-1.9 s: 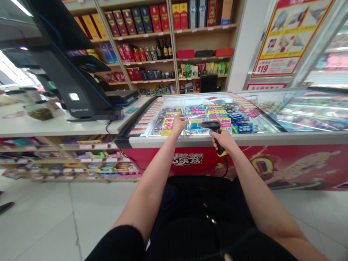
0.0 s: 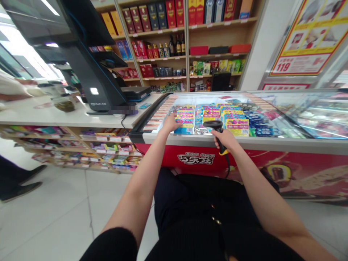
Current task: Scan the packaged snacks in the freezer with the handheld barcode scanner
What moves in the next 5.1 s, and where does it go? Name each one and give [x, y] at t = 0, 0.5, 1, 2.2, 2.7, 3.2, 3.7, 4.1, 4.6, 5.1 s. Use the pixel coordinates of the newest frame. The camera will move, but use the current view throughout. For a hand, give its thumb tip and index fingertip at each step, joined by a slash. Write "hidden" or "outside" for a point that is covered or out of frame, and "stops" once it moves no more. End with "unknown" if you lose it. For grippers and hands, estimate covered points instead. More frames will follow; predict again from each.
black and yellow barcode scanner: [217, 131] [231, 131] [235, 131] [234, 131] [235, 131] [232, 129] [221, 129] [220, 130] [221, 130] [229, 130]
yellow snack packet with pink lettering: [211, 115] [211, 115] [210, 116] hidden [209, 121] [200, 120] [182, 127] [181, 125] [183, 127] [181, 124]
left hand: [180, 127]/[178, 117] [205, 120]/[204, 116] [209, 122]/[203, 118] unknown
right hand: [209, 132]/[216, 136] [223, 132]/[228, 137] [227, 132]/[232, 138] [228, 133]/[232, 139] [228, 133]/[232, 139] [223, 130]/[228, 135] [214, 130]/[219, 136] [213, 131]/[218, 137] [214, 131]/[219, 137] [221, 131]/[226, 136]

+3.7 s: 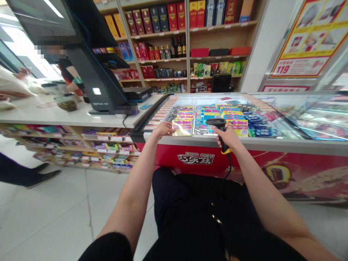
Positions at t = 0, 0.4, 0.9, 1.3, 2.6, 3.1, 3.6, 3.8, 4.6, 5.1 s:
black and yellow barcode scanner: [220, 129] [219, 130] [220, 130] [228, 130] [237, 129] [238, 130] [236, 131] stops
blue snack packet with pink lettering: [210, 115] [210, 115] [210, 115] [210, 115] [210, 115] [212, 124] [212, 125] [211, 126] [207, 121] [207, 121]
left hand: [178, 132]/[173, 128] [175, 129]/[174, 125] [176, 130]/[174, 127] [193, 115]/[191, 111] unknown
right hand: [213, 130]/[218, 136] [212, 132]/[217, 137] [214, 131]/[219, 137] [220, 131]/[225, 137] [229, 130]/[234, 135] [230, 131]/[235, 136] [228, 132]/[234, 136] [229, 132]/[233, 138] [227, 132]/[232, 139] [227, 132]/[231, 139]

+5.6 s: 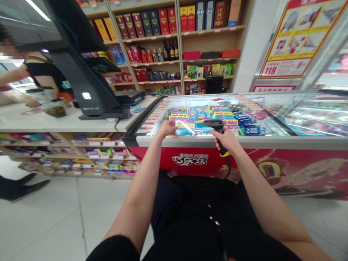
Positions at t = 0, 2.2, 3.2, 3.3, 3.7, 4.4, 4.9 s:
black and yellow barcode scanner: [217, 131] [228, 132] [226, 132] [225, 132] [225, 132] [223, 132] [214, 131]
blue snack packet with pink lettering: [185, 127] [173, 127] [173, 127] [173, 127] [173, 127] [173, 127] hidden
blue snack packet with pink lettering: [203, 121] [205, 124] [201, 121] [200, 121] [200, 122] [197, 121] [181, 124]
left hand: [179, 130]/[176, 126] [209, 125]/[199, 120] unknown
right hand: [211, 133]/[215, 137] [221, 133]/[226, 138] [219, 133]/[223, 138] [219, 133]/[223, 139] [219, 133]/[222, 140] [216, 132]/[221, 138] [208, 133]/[213, 137]

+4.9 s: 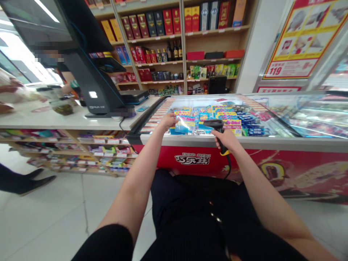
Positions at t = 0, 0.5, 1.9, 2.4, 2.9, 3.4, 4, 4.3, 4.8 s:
black and yellow barcode scanner: [217, 130] [213, 131] [228, 131] [232, 132] [228, 131] stops
blue snack packet with pink lettering: [185, 123] [179, 129] [176, 126] stops
blue snack packet with pink lettering: hidden hidden [207, 126] [207, 126] [207, 127] [203, 121] stops
left hand: [179, 123]/[179, 119] [174, 130]/[172, 122] [203, 123]/[199, 119] [207, 134]/[202, 123] [202, 129]/[200, 121] [197, 122]/[196, 115] [196, 121]/[195, 113] stops
right hand: [211, 132]/[216, 137] [206, 133]/[212, 138] [221, 132]/[226, 138] [225, 132]/[229, 137] [222, 132]/[226, 136] [220, 133]/[224, 138] stops

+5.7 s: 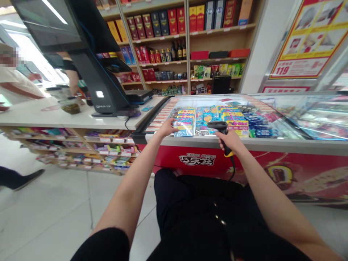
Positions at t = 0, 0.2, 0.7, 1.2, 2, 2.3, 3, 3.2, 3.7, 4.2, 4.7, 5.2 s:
black and yellow barcode scanner: [221, 132] [221, 132] [223, 133] [226, 133] [250, 133] [260, 133] [255, 134] [253, 134] [249, 135] [247, 135] [246, 134] [237, 133]
yellow snack packet with pink lettering: [238, 128] [238, 128] [238, 128] [238, 128] [238, 128] [237, 128] [229, 123] [225, 122] [222, 122] [222, 122] [222, 122] [213, 123]
left hand: [178, 131]/[177, 122] [178, 130]/[178, 121] [177, 128]/[179, 120] [179, 124]/[178, 117] [234, 129]/[221, 123] [235, 130]/[222, 126] [217, 121]/[217, 124] [215, 120]/[215, 122] [211, 119]/[212, 121] unknown
right hand: [215, 134]/[220, 139] [215, 134]/[220, 140] [217, 134]/[222, 140] [220, 135]/[225, 141] [241, 134]/[247, 138] [249, 133]/[255, 138] [245, 135]/[252, 140] [243, 135]/[249, 141] [240, 135]/[246, 142] [238, 136]/[245, 143] [237, 135]/[244, 142] [229, 134]/[235, 141]

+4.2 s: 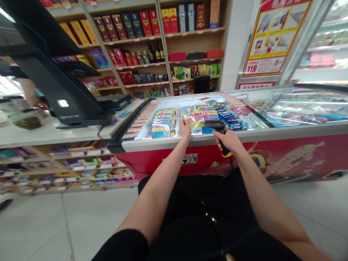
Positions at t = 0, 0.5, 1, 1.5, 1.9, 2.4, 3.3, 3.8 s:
black and yellow barcode scanner: [219, 131] [218, 130] [210, 130] [209, 130] [212, 130] [218, 130] [234, 131] [231, 132]
yellow snack packet with pink lettering: [195, 122] [194, 122] [185, 124] [183, 124] [184, 127] stops
blue snack packet with pink lettering: [208, 129] [208, 129] [208, 129] [208, 129] [208, 129] [208, 129] [212, 125] [210, 122]
right hand: [212, 133]/[218, 139] [211, 132]/[217, 138] [204, 133]/[209, 138] [204, 132]/[209, 139] [206, 132]/[211, 138] [211, 132]/[216, 137] [226, 132]/[232, 137] [223, 133]/[229, 138]

